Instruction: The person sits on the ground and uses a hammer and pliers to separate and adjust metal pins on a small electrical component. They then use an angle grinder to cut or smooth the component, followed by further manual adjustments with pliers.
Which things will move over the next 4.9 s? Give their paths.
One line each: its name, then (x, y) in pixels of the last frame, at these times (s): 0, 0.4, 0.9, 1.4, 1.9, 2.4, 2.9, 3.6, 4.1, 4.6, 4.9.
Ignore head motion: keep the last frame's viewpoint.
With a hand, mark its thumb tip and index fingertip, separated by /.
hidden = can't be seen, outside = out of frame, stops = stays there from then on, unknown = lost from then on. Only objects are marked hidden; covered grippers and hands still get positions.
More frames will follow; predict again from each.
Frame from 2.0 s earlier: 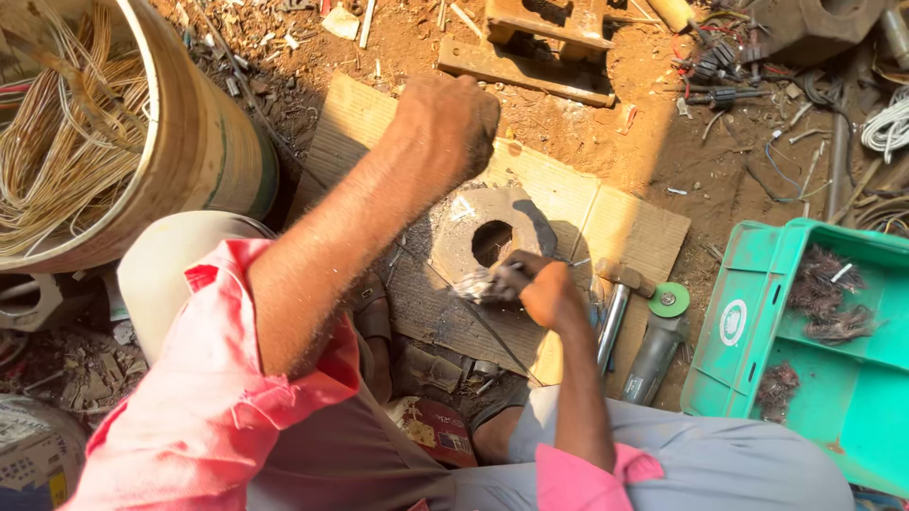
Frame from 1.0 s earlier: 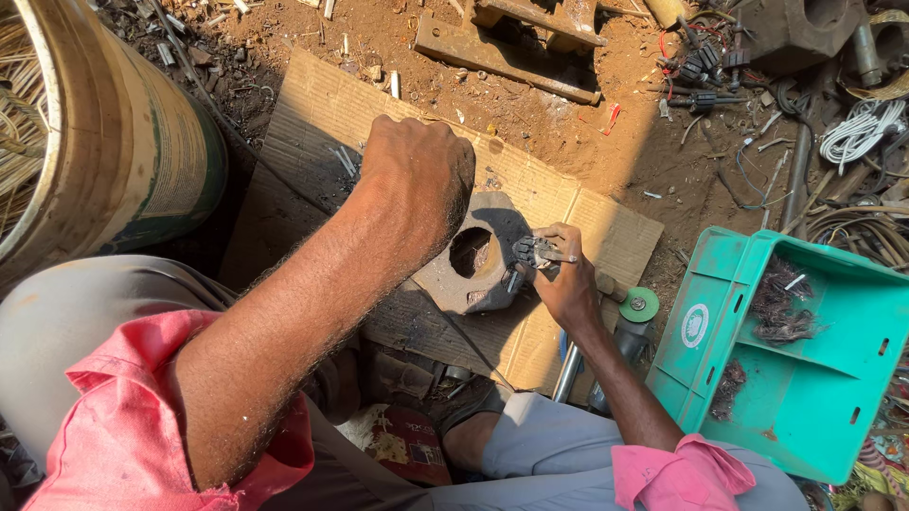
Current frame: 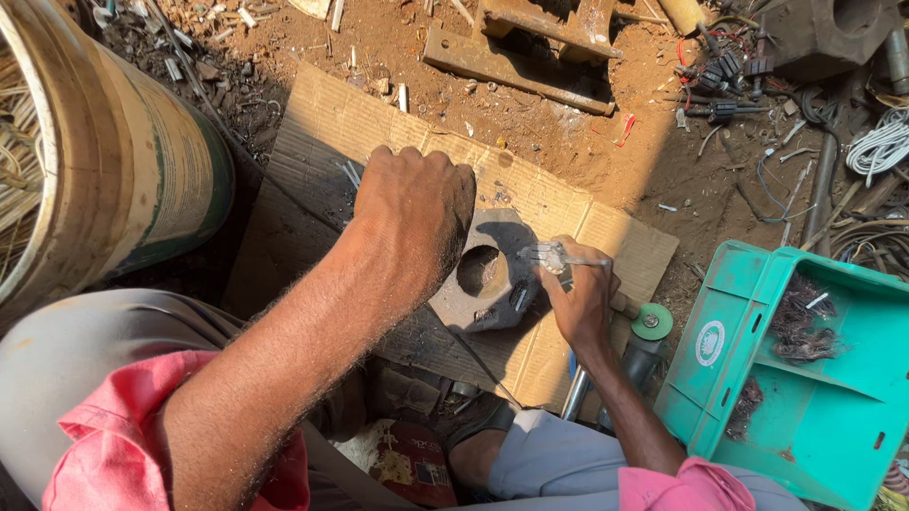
small motor armature with shaft: (551, 257) (548, 258) (566, 248) (582, 242) (562, 255) (552, 274) (520, 293) (500, 264) stops
steel-handled hammer: (582, 379) (582, 379) (582, 379) (582, 379) (582, 379) (582, 379) (582, 379) (582, 379) (649, 355) (797, 467) (624, 360)
left hand: (419, 267)/(438, 184) (425, 257)/(457, 168) (417, 256)/(449, 173) (409, 256)/(439, 182) (404, 255)/(425, 199) (394, 277)/(430, 205) (498, 278)/(552, 241) (485, 273)/(493, 241) (487, 284)/(486, 243) stops
right hand: (539, 268)/(566, 235) (546, 266)/(567, 234) (553, 259)/(579, 224) (560, 261)/(590, 229) (563, 265)/(569, 233) (573, 257)/(544, 251) (526, 284)/(525, 253) (591, 343)/(620, 348) (598, 332)/(612, 337) (618, 320)/(598, 328) (553, 301)/(562, 310)

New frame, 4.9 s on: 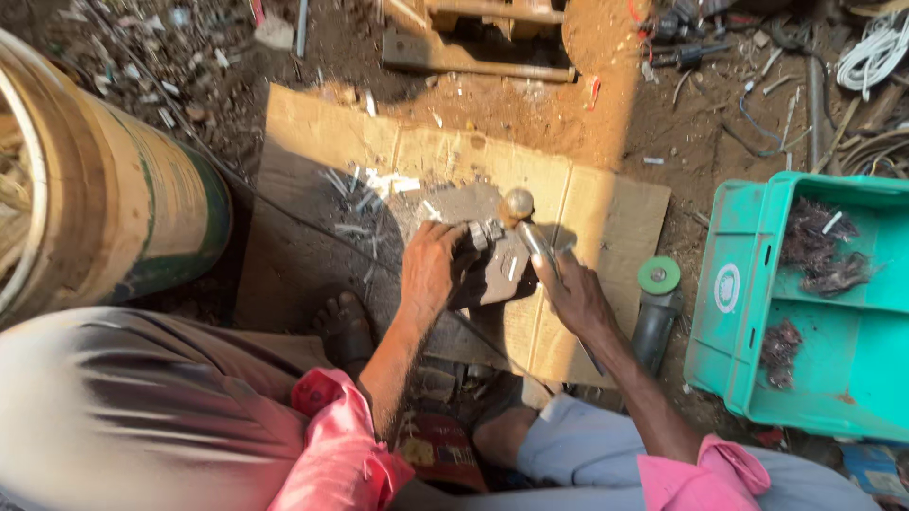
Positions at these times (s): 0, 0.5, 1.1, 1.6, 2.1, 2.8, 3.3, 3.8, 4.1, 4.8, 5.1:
left hand: (472, 254)/(462, 226) (478, 250)/(459, 235) (455, 254)/(458, 219) (477, 258)/(457, 236) (481, 263)/(458, 234) (485, 258)/(459, 240) (473, 248)/(449, 221) (470, 256)/(457, 222) (474, 277)/(460, 235) (478, 267)/(461, 237) (477, 267)/(459, 237)
right hand: (534, 260)/(548, 270) (537, 261)/(545, 288) (538, 258)/(545, 268) (528, 264)/(531, 273) (540, 263)/(546, 260) (544, 260)/(546, 270) (539, 258)/(546, 285) (540, 259)/(543, 280) (549, 261)/(553, 296) (531, 270)/(535, 281) (555, 258)/(560, 293)

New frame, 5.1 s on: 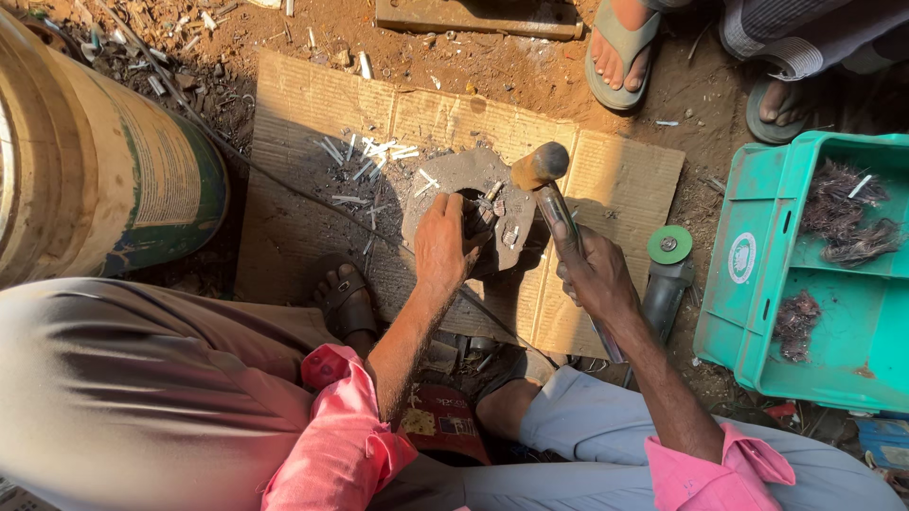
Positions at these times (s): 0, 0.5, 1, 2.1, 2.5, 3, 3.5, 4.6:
steel-handled hammer: (555, 213) (549, 226) (542, 234) (534, 246) (600, 221) (606, 235) (597, 240) (586, 241)
right hand: (561, 229)/(568, 266) (553, 239)/(567, 272) (546, 248)/(555, 258) (541, 255)/(547, 270) (601, 234)/(612, 268) (601, 264)/(617, 256) (533, 247)/(535, 230) (585, 221)/(608, 215)

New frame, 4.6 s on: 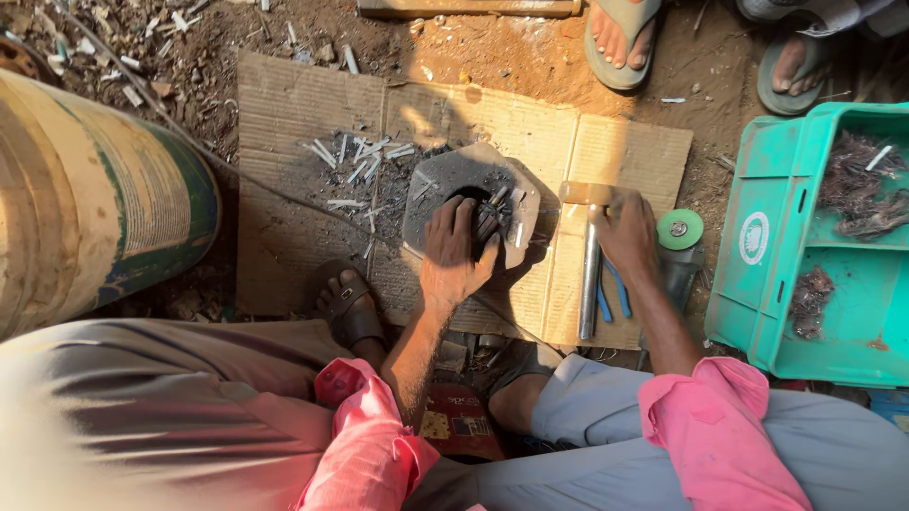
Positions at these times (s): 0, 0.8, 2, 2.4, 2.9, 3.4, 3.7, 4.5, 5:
steel-handled hammer: (592, 236) (596, 215) (576, 215) (550, 219) (554, 222) (577, 233) (604, 240) stops
right hand: (591, 215)/(614, 208) (594, 223)/(591, 233) (571, 229)/(561, 238) (542, 232)/(552, 260) (544, 231)/(548, 252) (567, 237)/(570, 262) (592, 250)/(611, 251) (513, 246)/(518, 225) (522, 206)/(535, 189)

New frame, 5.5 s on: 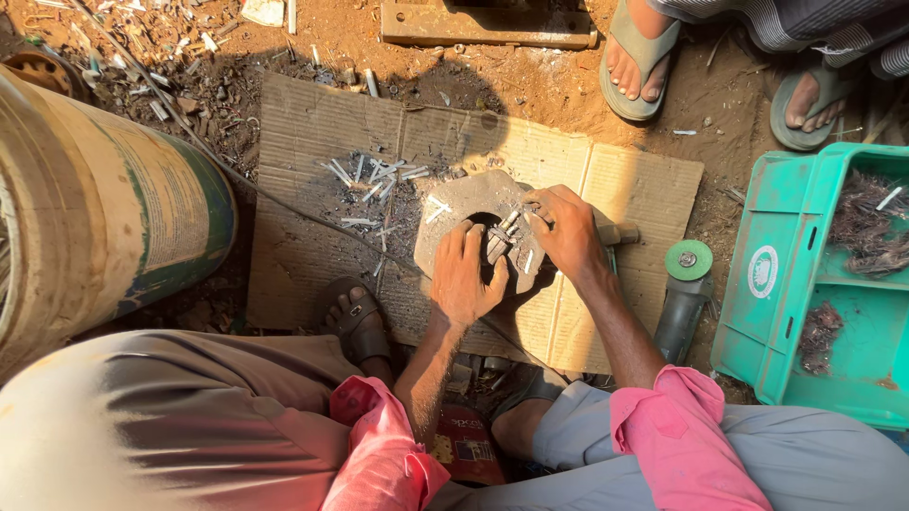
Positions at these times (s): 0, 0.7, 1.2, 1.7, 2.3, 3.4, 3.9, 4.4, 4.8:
small motor armature with shaft: (498, 240) (499, 235) (493, 241) (485, 232) (480, 237) (474, 253) (476, 244) stops
left hand: (500, 260)/(478, 224) (499, 257)/(477, 221) (499, 258)/(476, 221) (493, 245)/(469, 217) (477, 247)/(473, 227) (478, 240)/(484, 246) (476, 232)/(478, 232) (476, 231)/(475, 232) (478, 235)/(473, 238)
right hand: (533, 218)/(529, 197) (524, 214)/(520, 194) (505, 251)/(507, 223) (505, 245)/(511, 213) (507, 238)/(503, 223) (507, 214)/(500, 208) (578, 182)/(573, 173) (532, 221)/(531, 202) (517, 236)/(523, 210)

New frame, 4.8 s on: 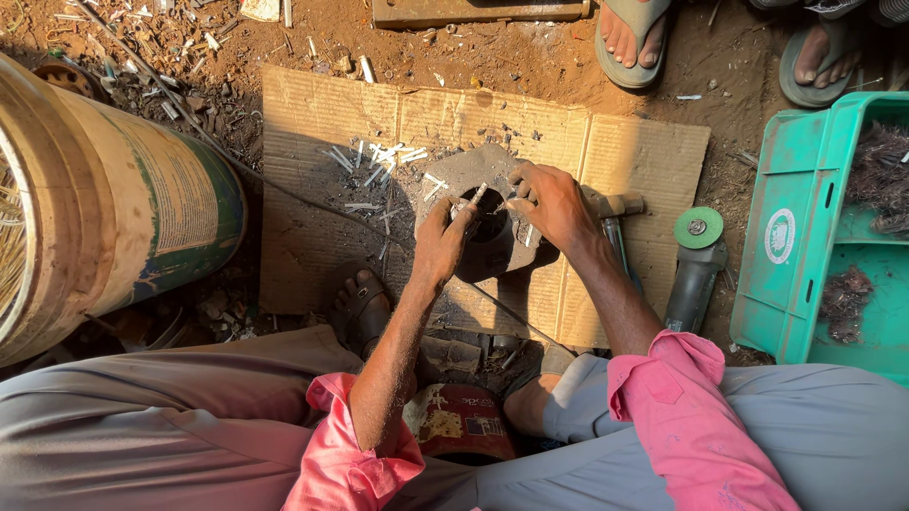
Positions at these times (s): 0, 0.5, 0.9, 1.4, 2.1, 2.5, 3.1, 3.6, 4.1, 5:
small motor armature with shaft: (464, 216) (477, 208) (460, 208) (459, 208) (467, 212) (471, 212) (477, 210) (487, 216) (464, 209) (482, 211)
left hand: (470, 208)/(467, 213) (455, 196)/(476, 200) (437, 195)/(471, 200) (437, 198)/(465, 205) (450, 198)/(471, 213) (454, 196)/(466, 204) (448, 198)/(457, 200) (456, 198)/(468, 196) (456, 191)/(454, 202) (494, 223)/(463, 195)
right hand: (509, 208)/(514, 181) (512, 201)/(515, 189) (522, 207)/(513, 189) (525, 210)/(514, 186) (548, 152)/(553, 147) (520, 206)/(517, 191) (485, 202)/(486, 177) (511, 183)/(509, 175) (529, 153)/(505, 171) (823, 233)/(813, 214)

